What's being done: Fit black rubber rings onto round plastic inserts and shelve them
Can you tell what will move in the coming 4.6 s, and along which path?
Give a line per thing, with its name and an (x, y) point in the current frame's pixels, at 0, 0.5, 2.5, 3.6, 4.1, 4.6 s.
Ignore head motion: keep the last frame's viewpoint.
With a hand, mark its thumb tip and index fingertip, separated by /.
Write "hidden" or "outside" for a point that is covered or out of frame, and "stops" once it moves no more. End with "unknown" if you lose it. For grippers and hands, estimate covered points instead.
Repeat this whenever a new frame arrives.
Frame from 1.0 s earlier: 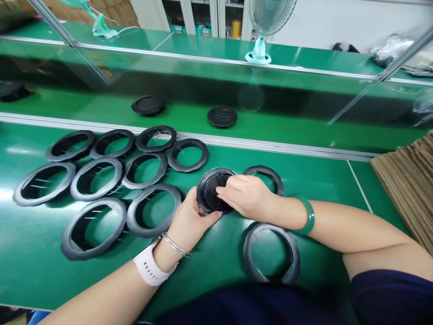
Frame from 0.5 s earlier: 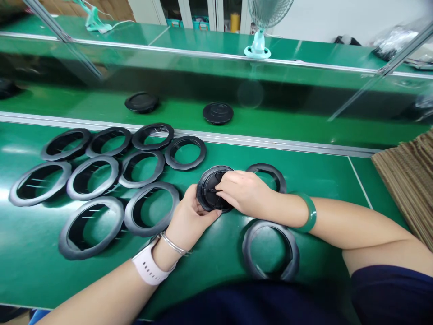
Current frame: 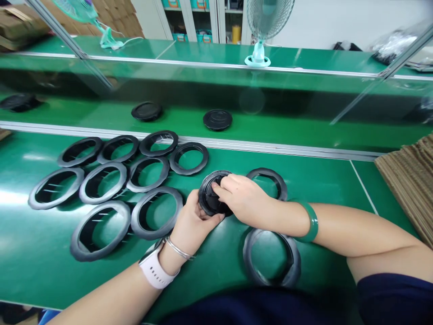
black ring: (218, 194) (212, 203) (255, 110) stops
round black plastic insert: (218, 194) (210, 203) (253, 105) stops
left hand: (226, 214)/(211, 196) (223, 214)/(209, 190) (234, 235)/(231, 212) (231, 240)/(235, 214) unknown
right hand: (223, 196)/(215, 190) (221, 188)/(225, 185) (266, 148)/(263, 139) unknown

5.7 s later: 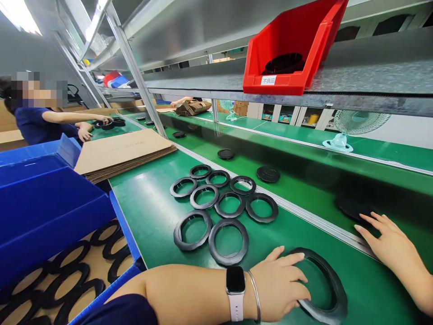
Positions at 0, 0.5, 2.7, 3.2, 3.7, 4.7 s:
black ring: (317, 284) (305, 253) (316, 266) (318, 257) (325, 261) (324, 254)
round black plastic insert: hidden hidden hidden outside (412, 234) (310, 252)
left hand: (302, 305)/(308, 301) (293, 247)/(290, 253) (306, 297)/(302, 276) (305, 284)/(295, 264) (306, 283)/(291, 258) (305, 278)/(290, 252)

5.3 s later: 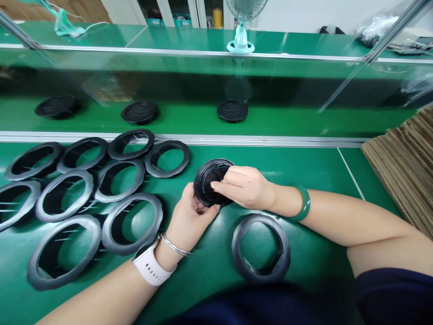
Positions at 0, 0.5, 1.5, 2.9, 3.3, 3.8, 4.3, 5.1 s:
black ring: (214, 184) (216, 186) (230, 182) (216, 190) (219, 191) (264, 118) (270, 115) (270, 115)
round black plastic insert: (215, 183) (215, 185) (230, 181) (216, 189) (219, 191) (264, 117) (270, 113) (270, 113)
black ring: (261, 248) (261, 248) (261, 248) (261, 248) (261, 248) (261, 248) (220, 192) (223, 198)
left hand: (221, 205)/(207, 188) (221, 205)/(209, 189) (223, 212)/(209, 192) (211, 192)/(204, 184) (210, 192)/(204, 187) (236, 240)/(236, 206) (205, 193)/(215, 198) (215, 210)/(222, 201)
right hand: (221, 187)/(214, 188) (216, 188)/(216, 188) (218, 191)/(208, 182) (216, 181)/(222, 175) (218, 194)/(217, 176) (263, 124)/(266, 111) (237, 161)/(229, 147) (241, 161)/(231, 148)

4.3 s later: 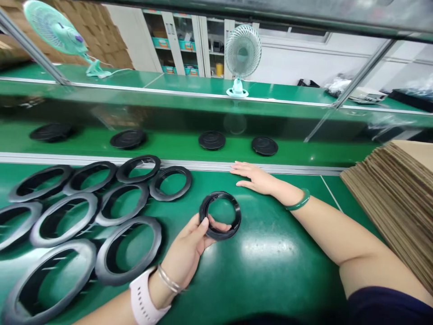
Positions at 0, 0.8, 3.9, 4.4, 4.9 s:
black ring: (41, 183) (41, 183) (41, 183) (52, 182) (159, 180)
black ring: (91, 178) (91, 178) (91, 178) (88, 178) (177, 191)
black ring: (8, 226) (8, 226) (8, 226) (12, 229) (132, 221)
black ring: (65, 218) (65, 218) (65, 218) (88, 217) (177, 239)
black ring: (122, 204) (122, 204) (200, 202) (218, 202) (235, 201)
left hand: (207, 216)/(215, 222) (216, 232)/(221, 225) unknown
right hand: (235, 186)/(228, 173) (239, 186)/(230, 174) (124, 230)/(129, 200) (13, 237)/(19, 217) (131, 233)/(140, 212)

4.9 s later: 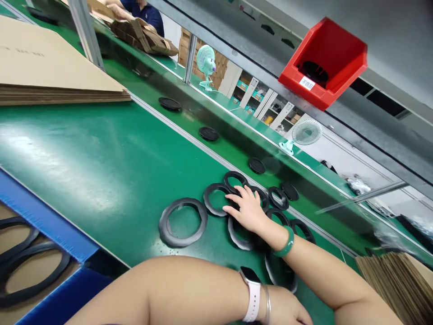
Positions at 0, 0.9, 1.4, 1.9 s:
black ring: hidden outside outside (292, 239)
black ring: (235, 181) (254, 189) stops
black ring: (257, 199) (273, 216) (279, 215) (279, 215)
black ring: (219, 200) (238, 206) stops
black ring: (244, 230) (257, 244) stops
right hand: (224, 208)/(227, 197) (251, 203)/(248, 195) (286, 228)/(286, 215) (317, 216)/(317, 212)

